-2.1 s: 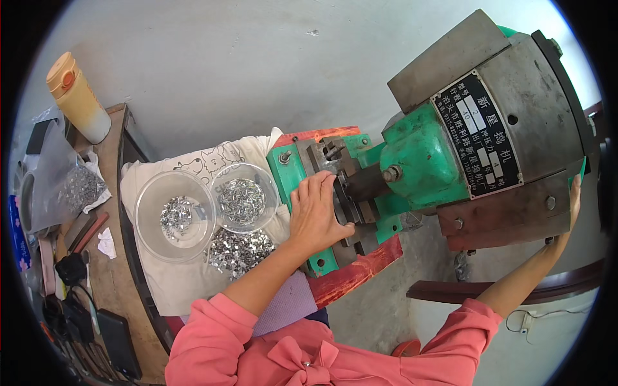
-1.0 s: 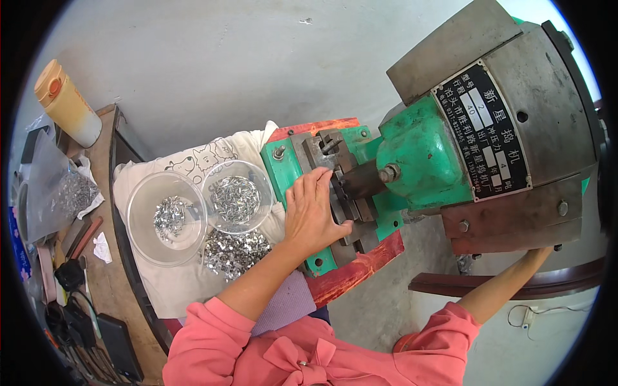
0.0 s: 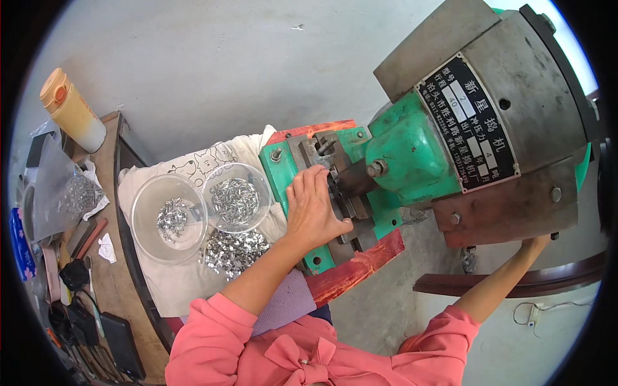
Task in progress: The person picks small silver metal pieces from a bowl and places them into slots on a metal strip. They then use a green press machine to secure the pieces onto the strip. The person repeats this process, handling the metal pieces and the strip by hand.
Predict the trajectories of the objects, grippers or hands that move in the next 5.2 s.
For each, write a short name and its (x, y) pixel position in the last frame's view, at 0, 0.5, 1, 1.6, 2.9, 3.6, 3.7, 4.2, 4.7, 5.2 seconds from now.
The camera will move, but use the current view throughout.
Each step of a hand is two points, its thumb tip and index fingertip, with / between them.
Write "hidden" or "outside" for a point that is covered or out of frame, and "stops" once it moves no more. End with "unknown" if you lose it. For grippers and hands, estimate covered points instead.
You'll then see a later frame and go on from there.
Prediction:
slotted dark metal strip: hidden hidden hidden (357, 226) (364, 238) (374, 287) (362, 301) (213, 247) (159, 215) (253, 320)
plain flat metal bar: hidden hidden hidden (355, 225) (361, 238) (372, 287) (359, 302) (219, 246) (199, 237) (292, 301)
green press flywheel: (583, 166) (579, 168) (572, 116) (442, 32) stops
left hand: (342, 220)/(325, 171) (343, 258)/(333, 208) (342, 259)/(330, 209) (344, 259)/(350, 215) (351, 245)/(355, 225) (359, 296)/(366, 279) (355, 299)/(355, 281) (203, 264)/(202, 242) (153, 247)/(148, 225) (238, 327)/(246, 325)
right hand: (558, 202)/(550, 194) (578, 178)/(565, 175) (529, 214)/(534, 206) (389, 219)/(383, 218) (362, 259)/(373, 262) (373, 293)/(371, 282) (363, 311)/(362, 298) (238, 258)/(232, 226) (220, 244)/(213, 221) (303, 299)/(306, 290)

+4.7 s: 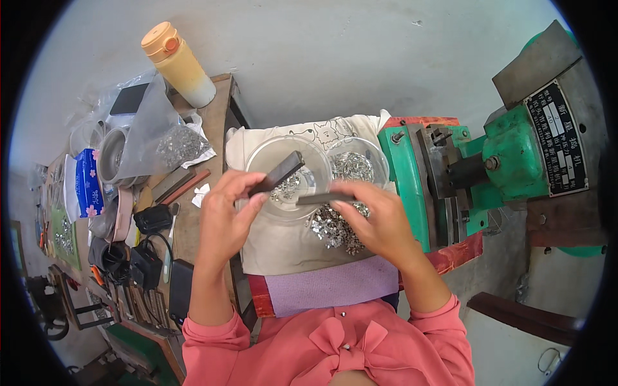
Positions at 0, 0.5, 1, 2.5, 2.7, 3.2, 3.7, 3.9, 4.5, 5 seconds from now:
slotted dark metal strip: (277, 174) (334, 290) (322, 289) (324, 288) (325, 288) (341, 280) (326, 293) (328, 291) (334, 278) (334, 278)
plain flat metal bar: (326, 198) (376, 279) (359, 279) (364, 277) (366, 280) (406, 263) stops
left hand: (264, 203)/(263, 181) (317, 296)/(324, 296) (308, 293)/(308, 287) (306, 299)/(302, 287) (306, 300)/(302, 288) (321, 293)/(318, 282) (310, 306)/(308, 294) (310, 305)/(308, 294) (320, 272)/(315, 262) (309, 266)/(308, 256)
right hand: (338, 209)/(337, 187) (384, 280)/(389, 272) (354, 274)/(357, 269) (364, 278)/(363, 265) (372, 291)/(371, 277) (405, 273)/(409, 265) (333, 282)/(332, 275) (335, 265)/(333, 249) (350, 254)/(347, 242) (340, 261)/(338, 254)

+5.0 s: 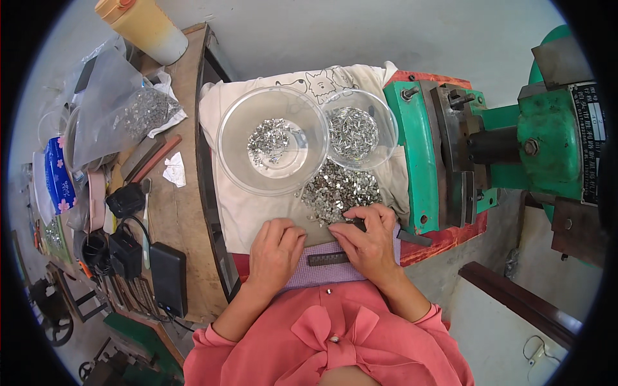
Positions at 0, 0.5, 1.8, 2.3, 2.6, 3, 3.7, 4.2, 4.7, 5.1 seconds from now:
left hand: (301, 239)/(300, 229) (298, 242)/(297, 233) (305, 260)/(303, 255) (312, 266)/(310, 261) (319, 268)/(316, 261) (320, 265)/(318, 262) (315, 267)/(311, 258) (317, 267)/(314, 259) (320, 267)/(316, 258) (311, 242)/(309, 233)
right hand: (337, 235)/(334, 227) (322, 235)/(321, 229) (327, 243)/(328, 239) (333, 243)/(336, 236) (333, 228)/(338, 223) (341, 235)/(342, 230) (333, 255)/(336, 250) (329, 229)/(330, 223) (326, 229)/(329, 224) (340, 246)/(343, 243)

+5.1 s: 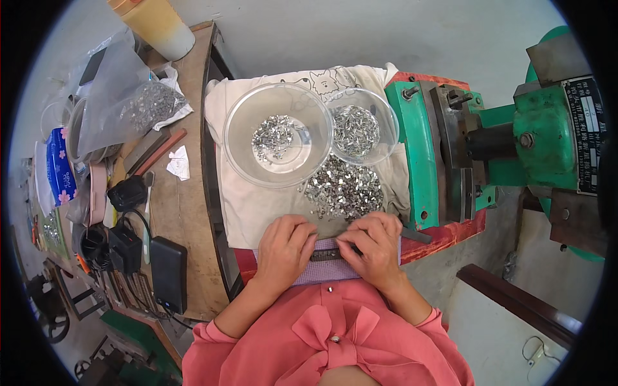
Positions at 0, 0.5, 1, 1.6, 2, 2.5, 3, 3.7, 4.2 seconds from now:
left hand: (313, 238)/(312, 229) (314, 227)/(312, 222) (308, 231)/(306, 225) (324, 264)/(324, 258) (322, 265)/(321, 252) (318, 264)/(315, 253) (320, 263)/(315, 252) (321, 262)/(316, 252) (329, 262)/(328, 258)
right hand: (342, 243)/(345, 239) (343, 247)/(344, 241) (335, 228)/(334, 222) (348, 263)/(348, 257) (338, 230)/(339, 224) (342, 259)/(344, 253) (318, 233)/(314, 225) (314, 225)/(318, 221) (329, 225)/(331, 221)

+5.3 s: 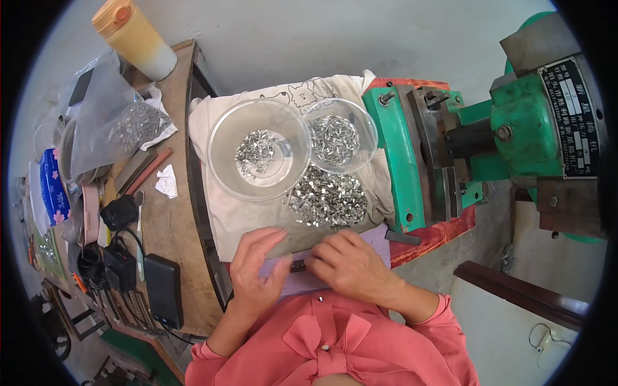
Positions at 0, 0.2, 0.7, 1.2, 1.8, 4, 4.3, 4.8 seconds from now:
left hand: (295, 259)/(288, 234) (377, 324)/(395, 273) (340, 336)/(371, 307) (369, 345)/(394, 333) (283, 276)/(281, 266) (284, 248)/(281, 243) (287, 247)/(285, 242) (286, 264)/(286, 260)
right hand: (322, 275)/(316, 264) (315, 315)/(300, 303) (348, 341)/(323, 330) (325, 343)/(303, 332) (360, 279)/(361, 268) (324, 253)/(327, 246) (321, 262)/(324, 257) (319, 259)/(317, 253)

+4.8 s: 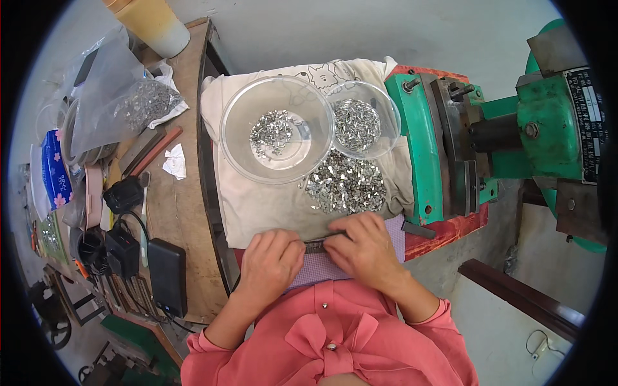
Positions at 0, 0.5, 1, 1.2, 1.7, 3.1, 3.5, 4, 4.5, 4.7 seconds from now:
slotted dark metal strip: (315, 247) (320, 246) (321, 246) (321, 246) (323, 247) (339, 246) (321, 248) (321, 248) (339, 245) (340, 245)
left hand: (298, 252)/(298, 248) (308, 253)/(304, 247) (307, 255)/(307, 248) (307, 257)/(304, 245) (313, 259)/(313, 244) (333, 253)/(334, 248) (297, 231)/(297, 226) (296, 231)/(298, 224) (332, 253)/(332, 248) (333, 251)/(334, 246)
right hand: (332, 248)/(332, 241) (321, 214)/(319, 207) (324, 214)/(321, 208) (339, 227)/(338, 221) (341, 235)/(342, 228) (350, 231)/(350, 223) (331, 218)/(336, 212) (340, 224)/(339, 219) (355, 250)/(355, 244) (350, 250)/(351, 244)

